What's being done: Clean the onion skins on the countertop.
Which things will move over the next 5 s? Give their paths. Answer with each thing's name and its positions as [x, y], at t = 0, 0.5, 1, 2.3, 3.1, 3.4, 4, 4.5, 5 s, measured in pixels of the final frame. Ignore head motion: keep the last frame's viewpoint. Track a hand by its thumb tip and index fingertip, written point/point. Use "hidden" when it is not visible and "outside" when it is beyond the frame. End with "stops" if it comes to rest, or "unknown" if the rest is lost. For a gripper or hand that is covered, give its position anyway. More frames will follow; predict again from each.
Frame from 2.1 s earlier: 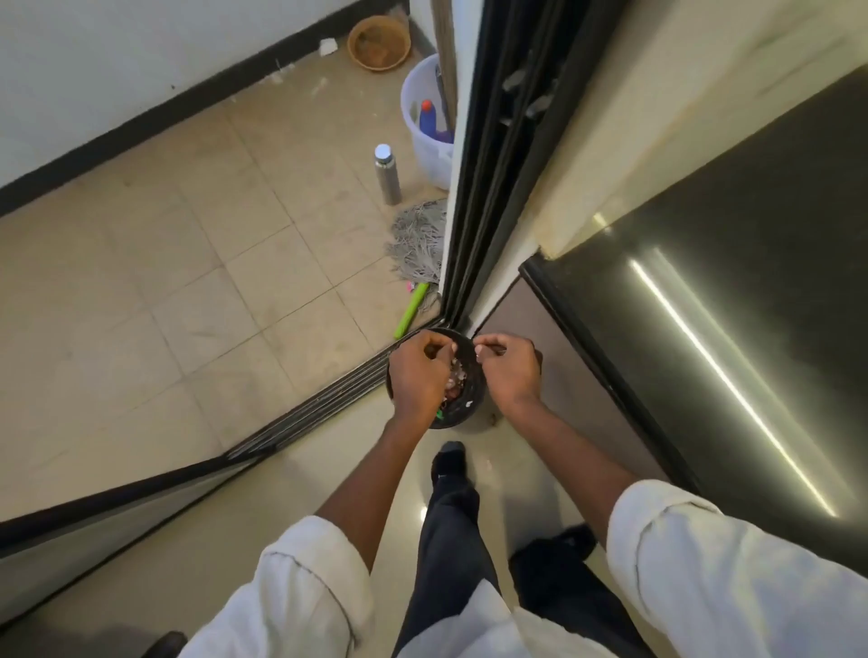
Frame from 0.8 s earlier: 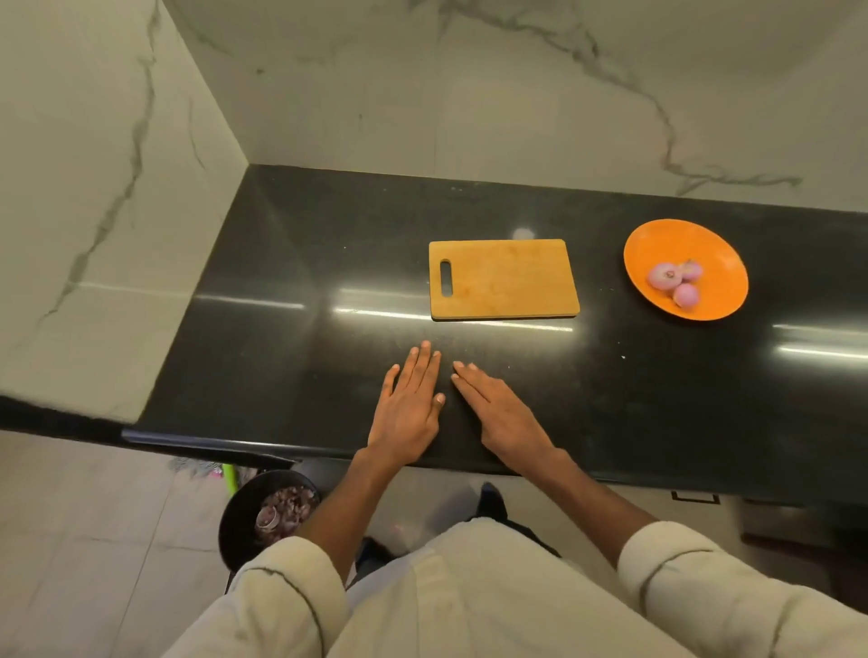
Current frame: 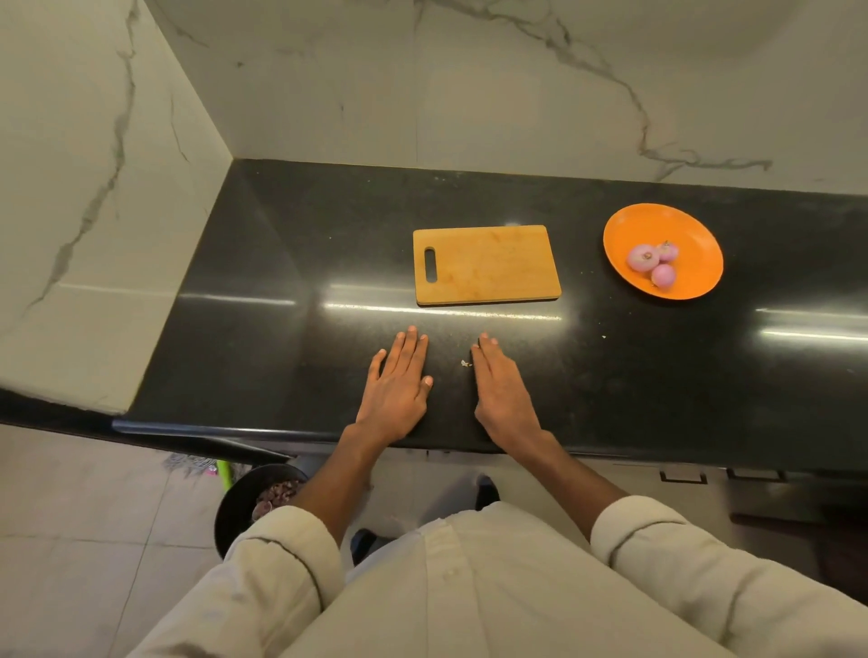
onion skin scraps: [465, 362] [472, 370] [480, 367] [221, 475] hidden hidden hidden hidden hidden
left hand: [425, 375]/[418, 332] [425, 375]/[419, 333] [424, 376]/[418, 333] [186, 520]/[173, 494] [160, 468]/[168, 441] [348, 400]/[345, 361] [313, 338]/[317, 315] [333, 339]/[342, 319] [399, 324]/[399, 301]
right hand: [487, 393]/[479, 346] [495, 377]/[480, 371] [494, 382]/[482, 360] [209, 488]/[192, 488] [235, 411]/[225, 392] [434, 386]/[458, 355] [382, 400]/[395, 364] [324, 463]/[312, 420] [477, 342]/[483, 319]

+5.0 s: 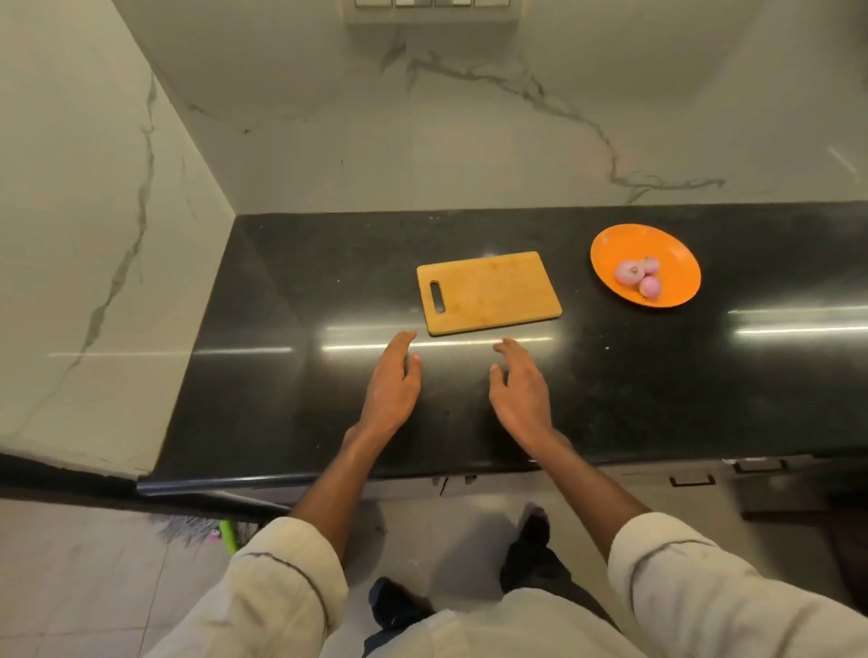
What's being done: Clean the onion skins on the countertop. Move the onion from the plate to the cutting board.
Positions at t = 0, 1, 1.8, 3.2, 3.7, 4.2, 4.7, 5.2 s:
wooden cutting board: [488, 292] [515, 301] [508, 306] stops
round peeled pink onion: [650, 288] [650, 288] [651, 285] [483, 296] stops
left hand: [420, 354]/[416, 332] [503, 341]/[483, 309] [611, 296]/[604, 279] [424, 328]/[400, 308] [419, 326]/[399, 309] [576, 303]/[575, 280] [617, 316]/[605, 291] [585, 319]/[584, 300]
right hand: [496, 363]/[498, 341] [545, 333]/[554, 307] [652, 281]/[661, 265] [479, 302]/[484, 283] [486, 298]/[506, 274] [632, 282]/[636, 267] [655, 280]/[643, 258] [632, 268]/[630, 262]

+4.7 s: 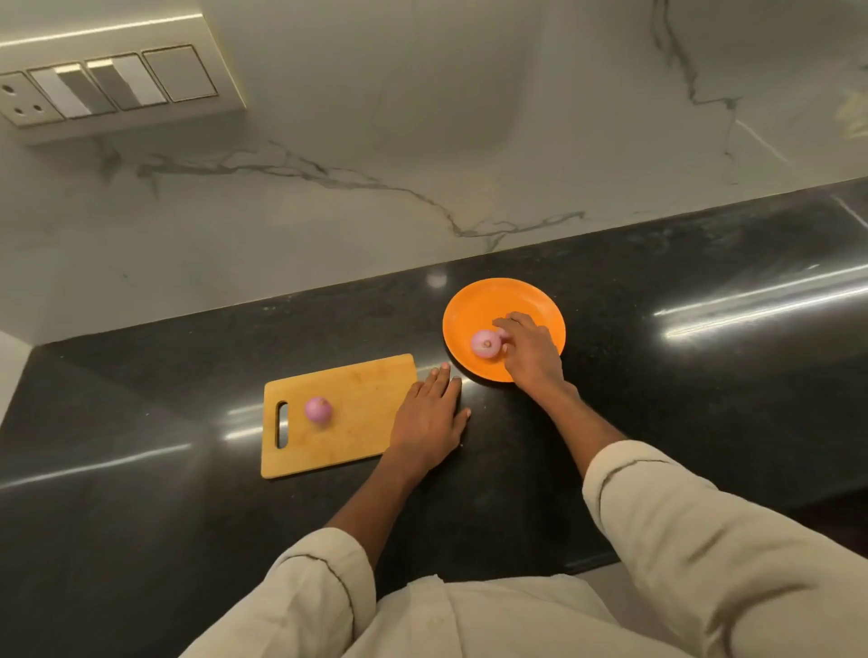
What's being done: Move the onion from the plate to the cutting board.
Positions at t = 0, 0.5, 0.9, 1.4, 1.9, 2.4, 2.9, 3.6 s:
small peeled pink onion: [505, 334] [491, 341] [367, 399] [344, 400] stops
large peeled pink onion: [486, 343] [486, 343] [486, 343] [486, 343] [486, 343] [486, 344] [481, 347] [361, 416]
left hand: [468, 405]/[457, 372] [417, 428]/[417, 402] [282, 477]/[277, 454] [251, 486]/[220, 459] [335, 471]/[321, 425] [475, 417]/[457, 377] [462, 424]/[454, 385] [271, 513]/[261, 489]
right hand: [511, 349]/[497, 323] [463, 357]/[464, 346] [364, 408]/[361, 376] [344, 415]/[341, 382] [398, 394]/[396, 369] [492, 359]/[482, 328] [471, 358]/[480, 328] [355, 431]/[362, 405]

